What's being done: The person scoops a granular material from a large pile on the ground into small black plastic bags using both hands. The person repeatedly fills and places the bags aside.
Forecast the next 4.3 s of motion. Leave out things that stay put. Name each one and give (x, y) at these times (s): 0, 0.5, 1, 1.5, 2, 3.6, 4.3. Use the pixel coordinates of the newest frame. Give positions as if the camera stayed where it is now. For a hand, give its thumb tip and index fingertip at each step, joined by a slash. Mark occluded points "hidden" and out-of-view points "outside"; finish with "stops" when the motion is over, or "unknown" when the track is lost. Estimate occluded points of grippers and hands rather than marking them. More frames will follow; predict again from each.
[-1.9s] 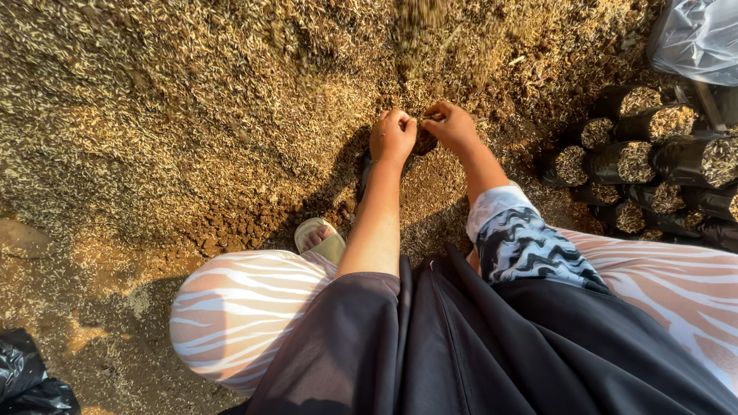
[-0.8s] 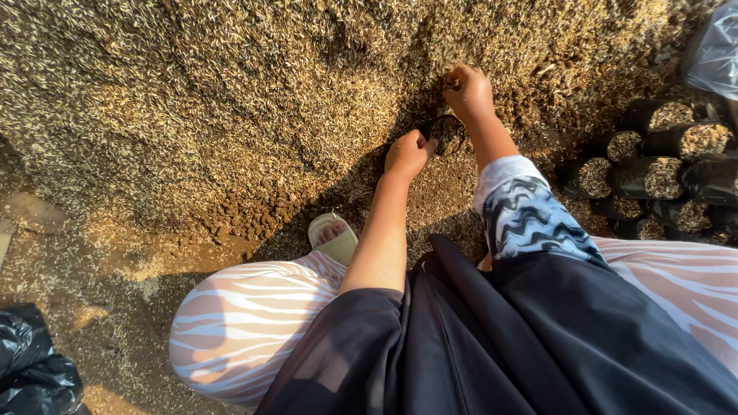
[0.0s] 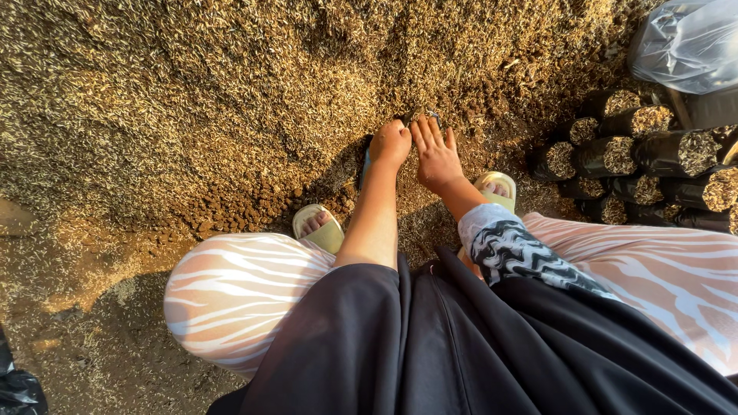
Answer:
small black plastic bag: (413, 127) (423, 128) (415, 130) (487, 45) (626, 155) hidden hidden
stack of flat black plastic bags: (366, 166) (366, 166) (366, 166) (366, 166) (366, 166) (366, 166) (393, 136)
left hand: (404, 131)/(405, 141) (416, 112)/(409, 113) (411, 125)/(407, 128) (477, 36)/(465, 64) outside/(707, 92) outside/(514, 13) (385, 150)/(373, 136)
right hand: (430, 159)/(415, 123) (429, 122)/(445, 117) (409, 146)/(415, 101) (483, 84)/(496, 39) (627, 151)/(626, 117) unknown

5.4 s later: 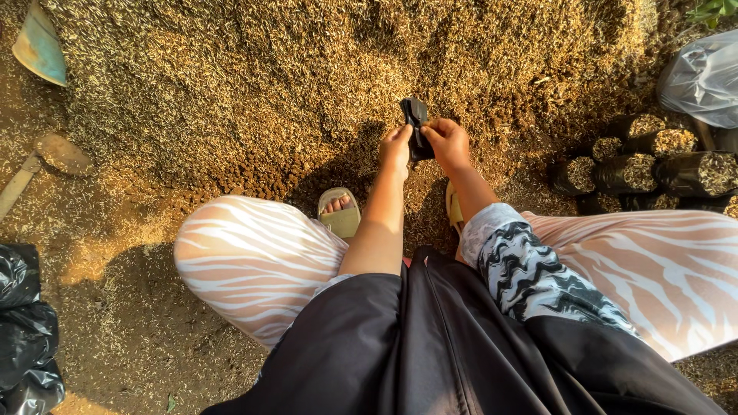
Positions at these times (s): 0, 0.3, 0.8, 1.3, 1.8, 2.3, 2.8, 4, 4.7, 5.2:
stack of flat black plastic bags: (414, 127) (419, 130) (402, 141) (407, 131) stops
small black plastic bag: (421, 130) (421, 133) (441, 126) (440, 124) (428, 133) (425, 123) (431, 128) (428, 126) (423, 128) (436, 131)
left hand: (409, 127)/(412, 130) (414, 131)/(415, 136) (393, 139)/(393, 141) (431, 126)/(427, 129) (417, 129)/(414, 136) (419, 129)/(415, 136) (420, 133)/(418, 137) (414, 134)/(410, 134) (406, 133)/(403, 128) (428, 129)/(415, 133)
right hand: (423, 128)/(422, 126) (423, 127)/(424, 130) (449, 125)/(446, 124) (434, 128)/(437, 129) (429, 126)/(432, 130) (429, 128)/(432, 131) (441, 117)/(446, 121) (440, 132)/(442, 124) (430, 136)/(441, 127) (447, 133)/(451, 128)

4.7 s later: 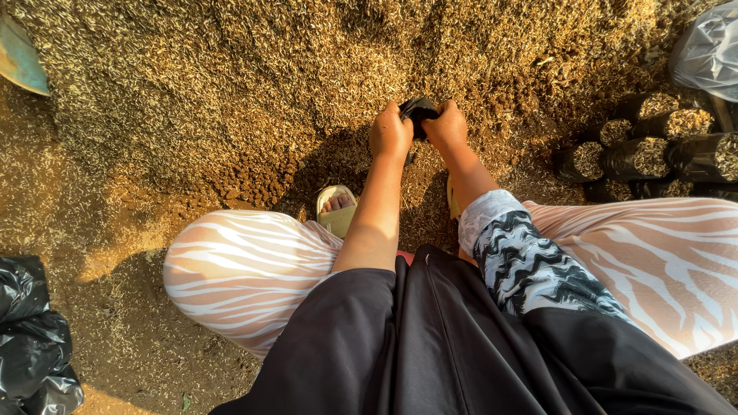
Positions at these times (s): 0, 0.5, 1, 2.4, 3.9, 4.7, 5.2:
small black plastic bag: (420, 115) (433, 118) (428, 115) (438, 105) (419, 112) (417, 99) (420, 101)
left hand: (402, 122)/(399, 117) (424, 117)/(411, 122) (408, 102)/(403, 113) (415, 93)/(411, 89) (403, 105)/(399, 104) (400, 88)/(405, 94) (402, 89)/(400, 98)
right hand: (426, 123)/(439, 113) (444, 120)/(449, 113) (437, 118)/(436, 114) (437, 80)/(434, 89) (445, 78)/(414, 92) (461, 53)/(442, 68) (444, 103)/(436, 66)

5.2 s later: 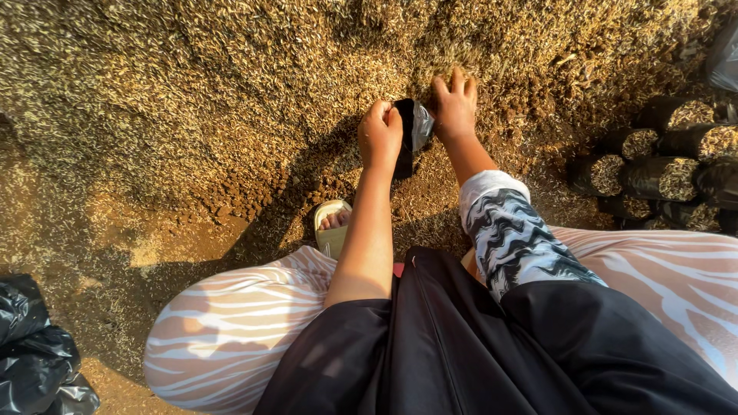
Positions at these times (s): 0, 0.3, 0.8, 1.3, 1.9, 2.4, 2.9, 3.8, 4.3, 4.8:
small black plastic bag: (415, 124) (425, 123) (434, 121) (444, 121) (437, 127) (431, 133) (431, 128) (437, 129) stops
left hand: (395, 112)/(394, 121) (405, 113)/(406, 118) (410, 97)/(413, 111) (423, 116)/(422, 111) (416, 116)/(415, 121) (428, 129)/(410, 110) (428, 143)/(425, 147) (424, 134)/(419, 145) (426, 135)/(414, 143) (430, 131)/(416, 143)
right hand: (444, 117)/(434, 78) (451, 89)/(449, 79) (438, 98)/(441, 84) (459, 121)/(465, 106) (452, 138)/(460, 93) (460, 116)/(460, 110) (441, 118)/(436, 116) (474, 82)/(464, 98) (437, 93)/(456, 49) (463, 95)/(474, 76)

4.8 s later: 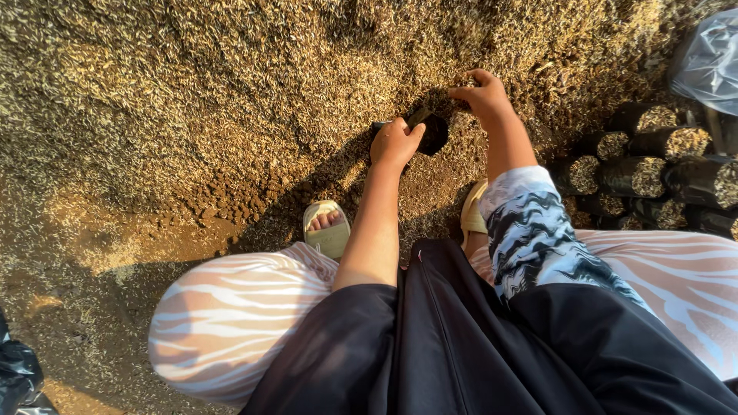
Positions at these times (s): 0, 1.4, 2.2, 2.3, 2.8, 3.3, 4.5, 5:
small black plastic bag: (429, 130) (416, 80) (428, 106) (430, 115) (432, 118) (432, 126) (432, 130) (439, 126)
left hand: (421, 128)/(408, 140) (396, 91)/(398, 86) (409, 117)/(412, 121) (412, 121)/(414, 129) (420, 131)/(416, 139) (421, 119)/(419, 129) (426, 131)/(413, 134) (420, 130)/(424, 126)
right hand: (453, 94)/(463, 76) (456, 86)/(449, 78) (458, 76)/(455, 64) (453, 99)/(454, 94) (447, 109)/(452, 104) (444, 132)/(447, 125) (443, 126)/(438, 121) (450, 143)/(429, 127)

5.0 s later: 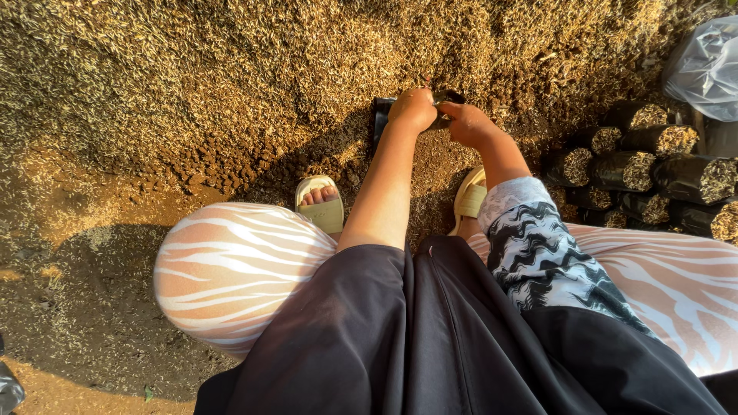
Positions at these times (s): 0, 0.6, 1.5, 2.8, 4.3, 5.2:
left hand: (425, 111)/(429, 109) (413, 111)/(414, 117) (431, 114)/(421, 108) (431, 125)/(426, 129) (425, 111)/(421, 114) (433, 113)/(419, 111)
right hand: (455, 126)/(434, 109) (440, 132)/(442, 109) (452, 142)/(444, 117) (456, 98)/(456, 83) (449, 101)/(437, 101) (480, 75)/(484, 71)

